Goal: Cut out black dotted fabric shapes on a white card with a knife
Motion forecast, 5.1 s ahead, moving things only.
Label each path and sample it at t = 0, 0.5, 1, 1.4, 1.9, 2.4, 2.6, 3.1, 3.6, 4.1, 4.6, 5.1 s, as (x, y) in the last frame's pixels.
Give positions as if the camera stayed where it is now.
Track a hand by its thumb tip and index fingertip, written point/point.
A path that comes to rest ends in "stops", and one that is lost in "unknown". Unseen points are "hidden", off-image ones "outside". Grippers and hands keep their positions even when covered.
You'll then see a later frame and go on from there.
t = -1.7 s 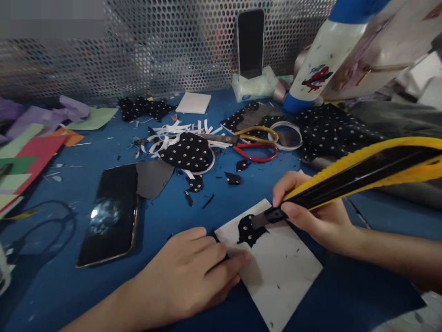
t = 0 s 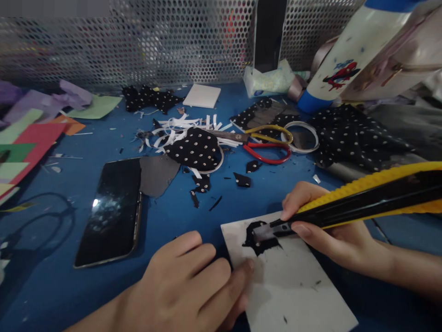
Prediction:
yellow and black utility knife: (363, 198) (360, 200) (360, 200) (358, 201) (355, 197) (359, 187) (363, 193) (353, 254) (389, 218) (379, 193) (365, 176) (366, 175)
white card: (287, 279) (289, 281) (288, 281) (287, 279) (280, 267) (282, 266) (282, 267) (280, 272) (284, 272) (283, 271) stops
left hand: (239, 288)/(252, 263) (238, 289)/(251, 262) (239, 290)/(250, 263) (238, 292)/(250, 264) (229, 274)/(250, 253) (242, 274)/(255, 257) (240, 267)/(252, 252) (238, 261)/(248, 249) (237, 262)/(250, 251) (240, 265)/(256, 245) stops
right hand: (289, 226)/(289, 222) (288, 227)/(289, 220) (289, 226)/(289, 221) (290, 230)/(289, 223) (286, 225)/(286, 221) (287, 218)/(285, 215) (291, 223)/(288, 219) (291, 260)/(291, 246) (313, 228)/(301, 220) (298, 211)/(292, 218) (297, 197)/(292, 209) (296, 199)/(292, 208)

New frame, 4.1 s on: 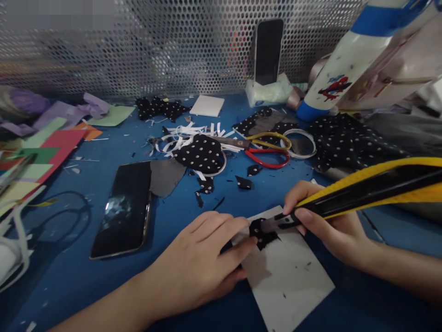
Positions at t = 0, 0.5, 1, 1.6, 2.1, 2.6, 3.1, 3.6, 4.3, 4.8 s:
yellow and black utility knife: (363, 191) (351, 177) (352, 176) (352, 174) stops
right hand: (293, 209)/(289, 216) (292, 196)/(289, 208) stops

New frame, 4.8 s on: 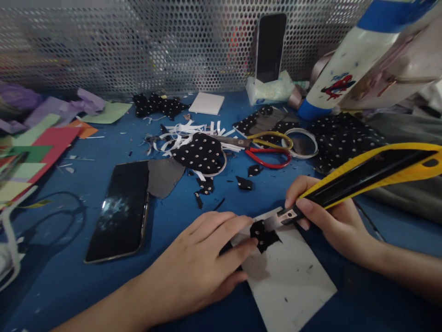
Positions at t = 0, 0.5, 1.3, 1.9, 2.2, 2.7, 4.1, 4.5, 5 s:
yellow and black utility knife: (361, 176) (361, 176) (363, 176) (369, 179) (368, 185) (365, 210) (371, 235) (367, 237) (370, 231)
right hand: (295, 198)/(290, 210) (294, 198)/(289, 209) (296, 199)/(290, 210) (311, 197)/(300, 208) (304, 204)/(299, 213) (307, 219)/(302, 220) (309, 243)/(297, 229) (312, 245)/(298, 230) (318, 243)/(298, 227)

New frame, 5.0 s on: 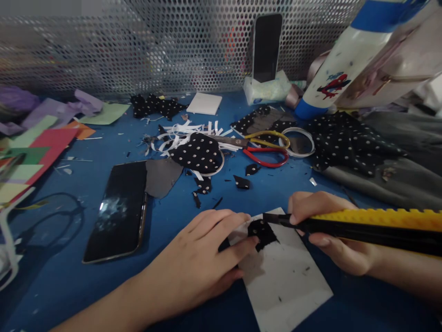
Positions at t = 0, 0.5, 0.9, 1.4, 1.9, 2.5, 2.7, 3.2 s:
yellow and black utility knife: (363, 227) (364, 225) (365, 223) (362, 228) (366, 223) (365, 237) (361, 251) (362, 274)
left hand: (237, 261)/(257, 240) (234, 259)/(256, 241) (234, 261)/(255, 240) (236, 263)/(256, 240) (235, 261)/(256, 239) (234, 257)/(252, 245) (232, 254)/(246, 248) (236, 268)/(246, 253)
right hand: (313, 239)/(293, 225) (309, 240)/(291, 223) (304, 240)/(288, 224) (303, 242)/(289, 226) (304, 244)/(287, 228) (313, 258)/(293, 238) (317, 280)/(289, 248) (332, 317)/(294, 267)

